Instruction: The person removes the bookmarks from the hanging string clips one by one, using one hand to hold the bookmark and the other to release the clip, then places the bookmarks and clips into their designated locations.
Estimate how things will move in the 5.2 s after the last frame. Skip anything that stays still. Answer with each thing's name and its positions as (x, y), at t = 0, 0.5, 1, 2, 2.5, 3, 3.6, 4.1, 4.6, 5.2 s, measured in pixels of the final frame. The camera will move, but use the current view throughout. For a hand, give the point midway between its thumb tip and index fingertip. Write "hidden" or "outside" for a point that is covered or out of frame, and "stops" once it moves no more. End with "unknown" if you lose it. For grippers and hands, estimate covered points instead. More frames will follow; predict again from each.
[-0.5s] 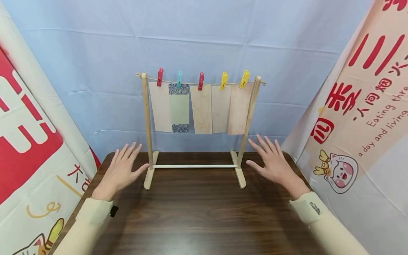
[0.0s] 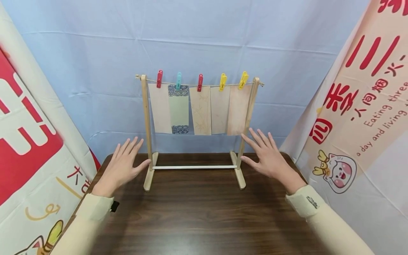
right hand: (247, 147) (240, 143) (233, 134) (204, 111) (197, 106) (183, 99) (175, 92) (169, 85) (164, 81) (165, 78)

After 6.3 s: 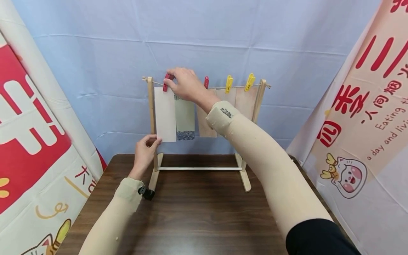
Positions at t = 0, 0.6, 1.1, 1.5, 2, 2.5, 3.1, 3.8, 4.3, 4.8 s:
plain cream bookmark: (165, 115) (162, 112) (162, 112) (162, 112) (162, 112) (161, 112) (162, 117) (160, 121) (160, 123) (158, 125)
red clothespin: (166, 82) (164, 82) (164, 82) (164, 82) (164, 82) (164, 81) (166, 78) (168, 75) (169, 74) (173, 79)
left hand: (165, 138) (163, 136) (163, 136) (163, 136) (162, 136) (162, 137) (161, 141) (160, 144) (159, 146) (157, 149)
right hand: (169, 82) (168, 77) (168, 78) (168, 79) (169, 77) (169, 76) (171, 73) (172, 72) (174, 72) (178, 77)

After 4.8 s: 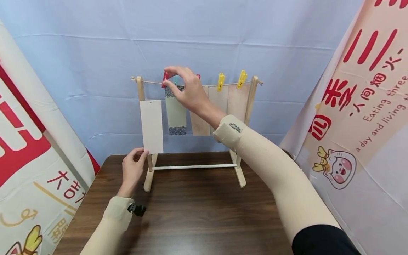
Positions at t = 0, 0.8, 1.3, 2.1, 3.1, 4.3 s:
plain cream bookmark: (152, 127) (145, 132) (143, 136) (143, 141) (141, 151) (133, 162)
red clothespin: (164, 80) (174, 94) (183, 106) (198, 119) (218, 135) (237, 155)
left hand: (152, 150) (147, 156) (145, 160) (144, 165) (140, 173) (132, 186)
right hand: (169, 77) (177, 93) (186, 104) (201, 118) (221, 134) (240, 154)

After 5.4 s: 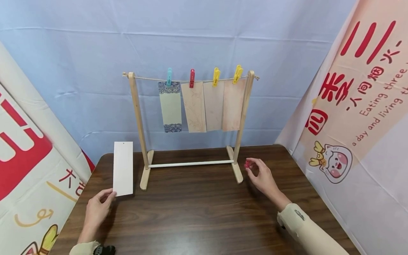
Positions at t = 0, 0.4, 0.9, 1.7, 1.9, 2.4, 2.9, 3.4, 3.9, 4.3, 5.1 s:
plain cream bookmark: (123, 169) (123, 171) (126, 173) (128, 174) (129, 174) (128, 177) stops
red clothespin: (248, 164) (250, 166) (251, 167) (254, 170) (254, 170) (255, 171) (254, 172) (254, 173) (254, 177) stops
right hand: (251, 164) (253, 165) (255, 167) (258, 169) (258, 170) (258, 171) (257, 171) (257, 173) (257, 170) (255, 166) (249, 157)

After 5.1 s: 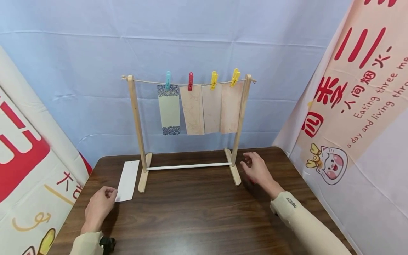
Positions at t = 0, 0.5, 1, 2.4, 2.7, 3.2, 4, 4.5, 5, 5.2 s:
left hand: (119, 191) (124, 185) (133, 177) (152, 158) (155, 155) (160, 150) (165, 140) (166, 136) (169, 135) (170, 135)
right hand: (247, 159) (243, 154) (238, 149) (226, 133) (222, 130) (219, 121) (211, 109) (205, 100) (196, 93) (194, 91)

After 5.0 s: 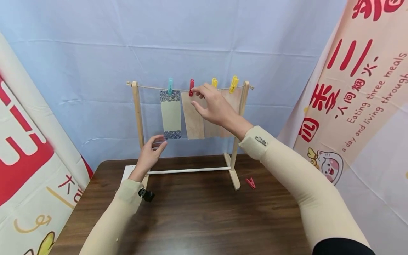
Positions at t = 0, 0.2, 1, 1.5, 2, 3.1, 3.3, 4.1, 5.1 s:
right hand: (197, 98) (195, 96) (187, 89) (183, 87) (177, 85) stops

